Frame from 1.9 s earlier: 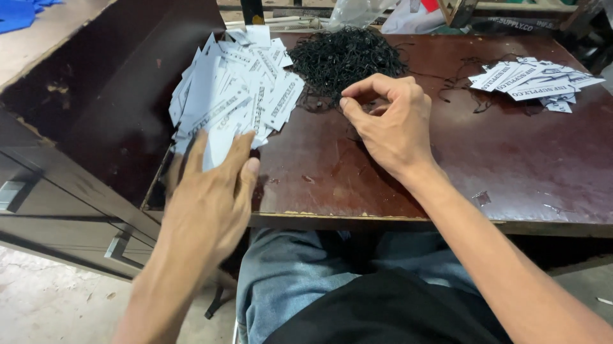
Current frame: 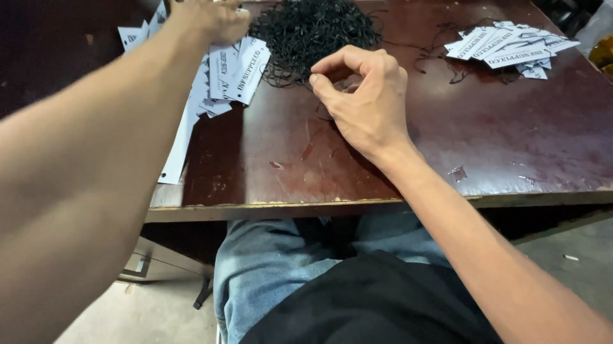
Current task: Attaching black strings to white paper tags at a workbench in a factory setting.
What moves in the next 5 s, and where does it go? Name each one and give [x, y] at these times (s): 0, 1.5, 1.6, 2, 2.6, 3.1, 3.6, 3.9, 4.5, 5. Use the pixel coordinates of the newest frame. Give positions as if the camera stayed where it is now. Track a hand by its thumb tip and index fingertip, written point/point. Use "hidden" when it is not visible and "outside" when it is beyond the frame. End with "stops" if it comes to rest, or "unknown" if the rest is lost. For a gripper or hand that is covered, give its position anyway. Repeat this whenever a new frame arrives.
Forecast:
white paper tag: hidden hidden hidden hidden hidden [253, 48] [308, 75] [307, 65] [313, 68] [316, 67]
black string: [316, 88] [276, 70] [321, 71] [361, 75] [363, 71] [360, 72] [349, 81] [353, 74] stops
right hand: [316, 75]/[314, 81] [277, 70]/[283, 67] [329, 47]/[334, 44] [368, 54]/[368, 51] [367, 54]/[369, 51] [359, 55]/[362, 53] [343, 65]/[346, 54] [351, 62]/[350, 54] [350, 56]/[347, 45] [353, 58]/[348, 58]

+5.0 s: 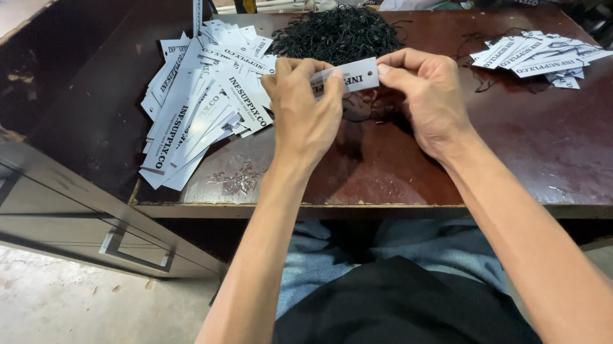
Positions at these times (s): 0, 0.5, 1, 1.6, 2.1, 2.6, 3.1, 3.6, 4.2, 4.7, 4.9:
white paper tag: [341, 78] [339, 83] [335, 79] [338, 79] [348, 79] [360, 81] [355, 82] [334, 87] [349, 62] [348, 62] [349, 73]
black string: [377, 81] [375, 86] hidden hidden hidden hidden hidden [350, 54] [343, 27] [312, 39] [308, 60]
left hand: [336, 72]/[336, 84] [335, 74]/[339, 85] [335, 73]/[330, 81] [336, 84]/[345, 69] [352, 84]/[359, 74] [362, 70]/[371, 62] [364, 63]/[365, 76] [348, 48]/[346, 50] [332, 31]/[336, 33] [293, 46]/[297, 49] [292, 65]/[296, 64]
right hand: [376, 70]/[372, 70] [375, 80]/[365, 81] [359, 81]/[357, 83] [360, 77]/[358, 75] [361, 76]/[358, 74] [363, 72]/[363, 79] [360, 70]/[361, 77] [365, 59]/[376, 63] [347, 95]/[357, 99] [371, 83]/[362, 80] [378, 81]/[365, 76]

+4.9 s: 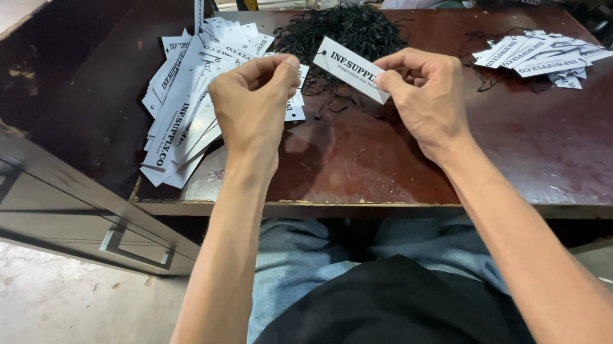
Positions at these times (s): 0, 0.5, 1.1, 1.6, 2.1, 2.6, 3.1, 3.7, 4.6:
white paper tag: [352, 71] [361, 66] [364, 52] [382, 33] [453, 4] [569, 22] [568, 41] stops
black string: [311, 57] [319, 59] [331, 63] [350, 49] hidden hidden hidden hidden hidden
left hand: [295, 62]/[299, 61] [301, 71]/[307, 75] [318, 134]/[322, 136] [345, 163]/[352, 180] [354, 117]/[351, 130] [350, 115]/[346, 143] [343, 119]/[346, 136] [339, 81]/[350, 86] [349, 100]/[357, 73]
right hand: [381, 79]/[367, 74] [384, 76]/[373, 71] [381, 67]/[382, 60] [400, 54]/[403, 51] [452, 46]/[455, 40] [549, 46]/[560, 55] [437, 47]/[449, 50] [348, 102]/[347, 97] [348, 81]/[362, 89]

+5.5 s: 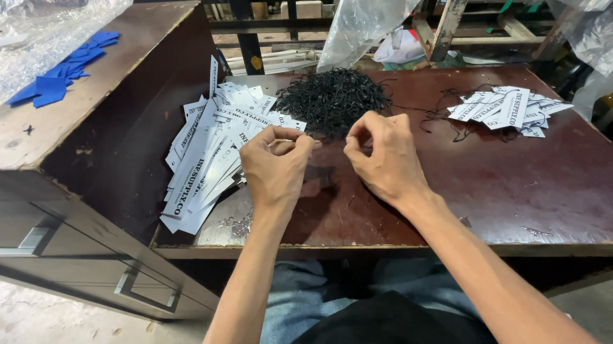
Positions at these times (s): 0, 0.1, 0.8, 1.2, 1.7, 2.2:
white paper tag: [243, 145] [243, 145] [243, 145] [243, 145] [252, 158] [263, 150]
left hand: [307, 140]/[309, 138] [305, 143]/[306, 141] [316, 142]/[320, 137] [320, 147]/[324, 140] [243, 170]/[258, 152] [243, 136]/[253, 133]
right hand: [350, 143]/[355, 142] [355, 141]/[360, 140] [328, 158]/[321, 137] [319, 150]/[320, 136] [329, 145]/[330, 135] [329, 148]/[332, 136]

